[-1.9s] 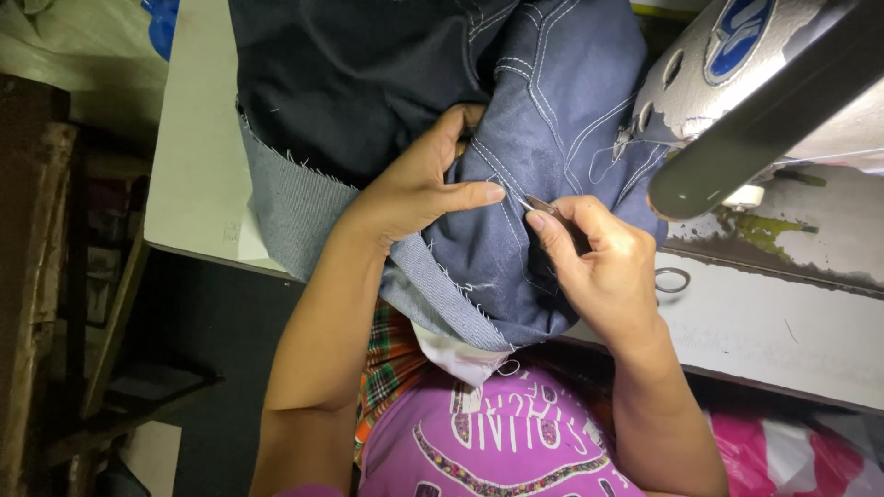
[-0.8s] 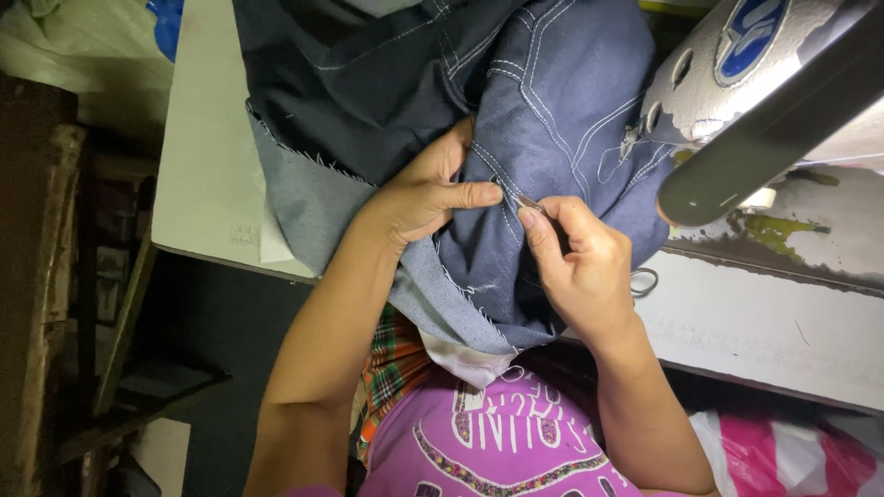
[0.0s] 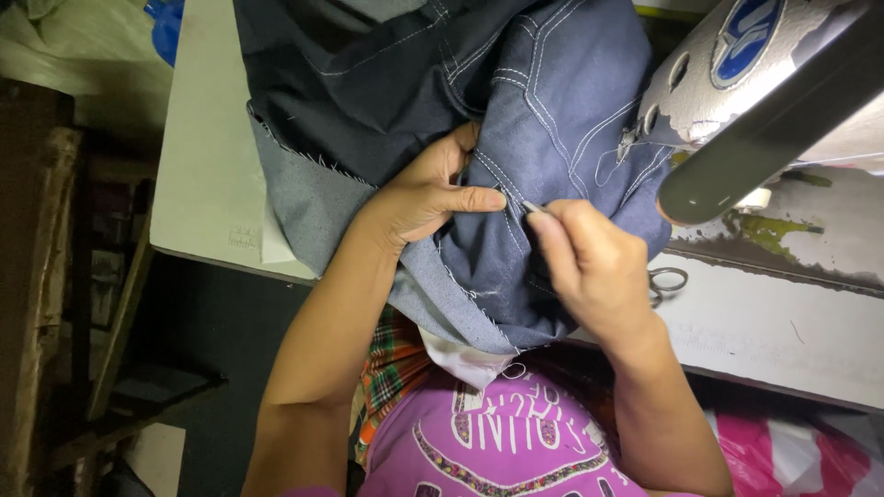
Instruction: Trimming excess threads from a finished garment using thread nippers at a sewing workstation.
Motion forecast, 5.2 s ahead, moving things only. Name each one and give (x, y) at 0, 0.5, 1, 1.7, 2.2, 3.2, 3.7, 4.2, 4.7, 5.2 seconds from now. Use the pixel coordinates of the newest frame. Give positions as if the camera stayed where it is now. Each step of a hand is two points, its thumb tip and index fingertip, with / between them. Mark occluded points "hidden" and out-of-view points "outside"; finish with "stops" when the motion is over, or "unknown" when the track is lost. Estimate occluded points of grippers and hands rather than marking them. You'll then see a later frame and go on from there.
large metal scissors: (599, 251) (618, 250) (617, 251) (611, 246) (626, 259) (603, 226) (624, 255) (620, 198) (637, 250) (644, 244)
left hand: (507, 200)/(506, 142) (506, 204)/(506, 142) (505, 203)/(508, 143) (510, 203)/(512, 142) (511, 203)/(513, 142) (512, 216)/(510, 154) (509, 209)/(511, 153) (512, 211)/(514, 148) (525, 211)/(528, 145) (524, 212)/(525, 144)
right hand: (537, 216)/(541, 221) (539, 218)/(545, 223) (540, 220)/(545, 225) (537, 219)/(543, 221) (546, 220)/(551, 223) (558, 197)/(556, 189) (535, 224)/(535, 213) (586, 175)/(592, 178) (561, 228)/(579, 230) (554, 217)/(576, 220)

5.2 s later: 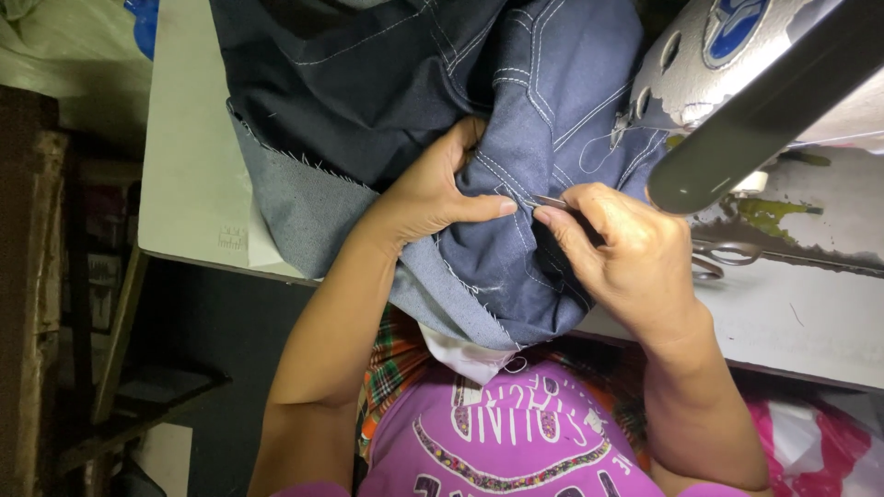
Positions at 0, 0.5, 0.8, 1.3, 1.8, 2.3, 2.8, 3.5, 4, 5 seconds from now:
dark blue denim garment: (437, 157) (438, 157) (436, 157) (436, 157) (437, 157) (438, 155) (439, 156) (462, 143) (465, 136) (454, 144)
large metal scissors: (635, 235) (631, 221) (643, 236) (643, 244) (647, 241) (653, 241) (634, 227) (608, 267) (638, 259) (610, 241)
left hand: (513, 206)/(512, 134) (510, 201)/(515, 141) (510, 200)/(512, 140) (509, 200)/(512, 141) (510, 203)/(509, 136) (510, 203)/(510, 140) (511, 198)/(506, 137) (547, 198)/(536, 200) (482, 184)/(452, 169) (514, 185)/(521, 138)
right hand: (543, 210)/(566, 212) (535, 210)/(565, 218) (540, 204)/(579, 227) (541, 208)/(574, 222) (543, 208)/(576, 225) (543, 205)/(581, 232) (566, 206)/(576, 209) (531, 258)/(541, 246) (588, 218)/(580, 245) (540, 224)/(554, 223)

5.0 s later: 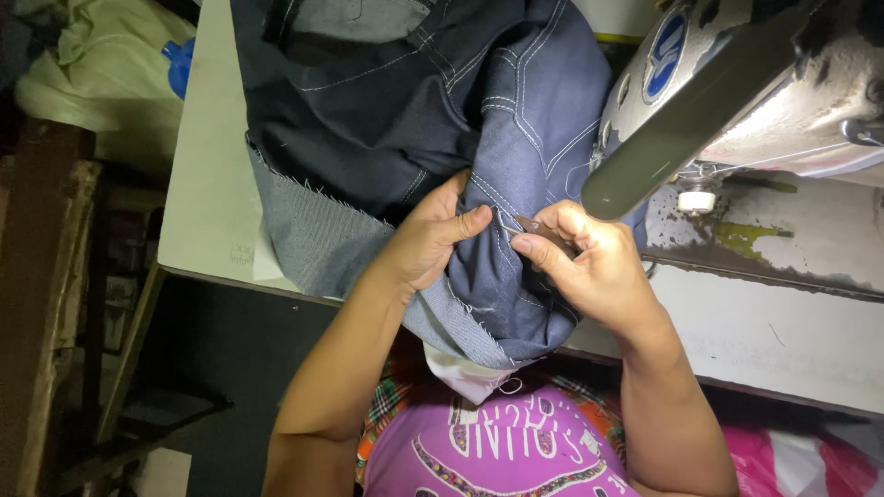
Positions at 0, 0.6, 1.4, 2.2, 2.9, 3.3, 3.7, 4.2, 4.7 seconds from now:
dark blue denim garment: (442, 168) (441, 172) (440, 171) (440, 172) (440, 171) (440, 171) (439, 175) (452, 181) (470, 191)
large metal scissors: (580, 254) (623, 254) (631, 249) (625, 252) (630, 254) (611, 237) (621, 266) (738, 293) (653, 321)
left hand: (495, 205)/(502, 164) (520, 236)/(510, 222) (518, 234)/(508, 228) (518, 235)/(511, 226) (519, 233)/(507, 226) (519, 233)/(515, 220) (518, 238)/(512, 228) (512, 246)/(512, 236) (580, 256)/(565, 254)
right hand: (517, 239)/(530, 238) (553, 234)/(556, 235) (548, 239)/(551, 243) (551, 237)/(556, 239) (549, 237)/(552, 235) (554, 218)/(544, 212) (534, 239)/(531, 237) (695, 250)/(707, 244) (613, 282)/(602, 272)

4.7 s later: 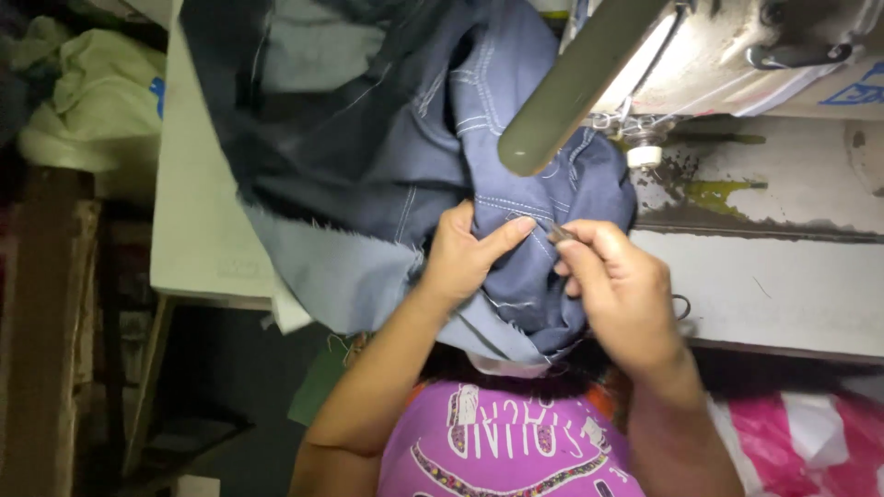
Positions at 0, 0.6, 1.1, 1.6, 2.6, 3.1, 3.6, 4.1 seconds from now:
left hand: (535, 223)/(522, 224) (534, 210)/(518, 231) stops
right hand: (572, 245)/(561, 237) (554, 240)/(560, 238) (553, 236)/(561, 238) (561, 230)/(561, 234) (560, 229)/(566, 232) (555, 225)/(561, 229) (552, 228)/(558, 229) (570, 221)/(571, 224)

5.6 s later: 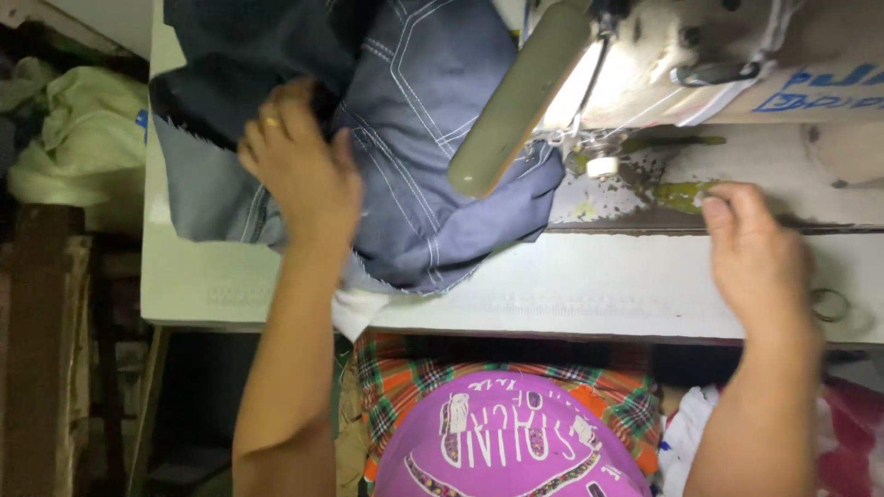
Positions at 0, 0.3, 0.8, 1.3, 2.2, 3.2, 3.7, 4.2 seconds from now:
dark blue denim garment: (362, 145) (347, 106) (216, 105) (61, 226) (230, 249) (200, 217) (205, 272) outside
large metal scissors: (773, 262) (760, 248) (715, 249) (359, 200) (685, 262) (696, 311) stops
left hand: (360, 148)/(339, 126) (494, 199)/(503, 133) (245, 110)/(267, 82) (48, 167)/(76, 143) (152, 365)/(163, 330) (94, 347)/(51, 316) (11, 451)/(11, 448) outside
right hand: (711, 206)/(717, 199) (692, 197)/(697, 199) (650, 210)/(640, 224) (296, 212)/(310, 179) (574, 213)/(578, 214) (440, 256)/(441, 262) (428, 322)/(400, 309) outside/(644, 454)

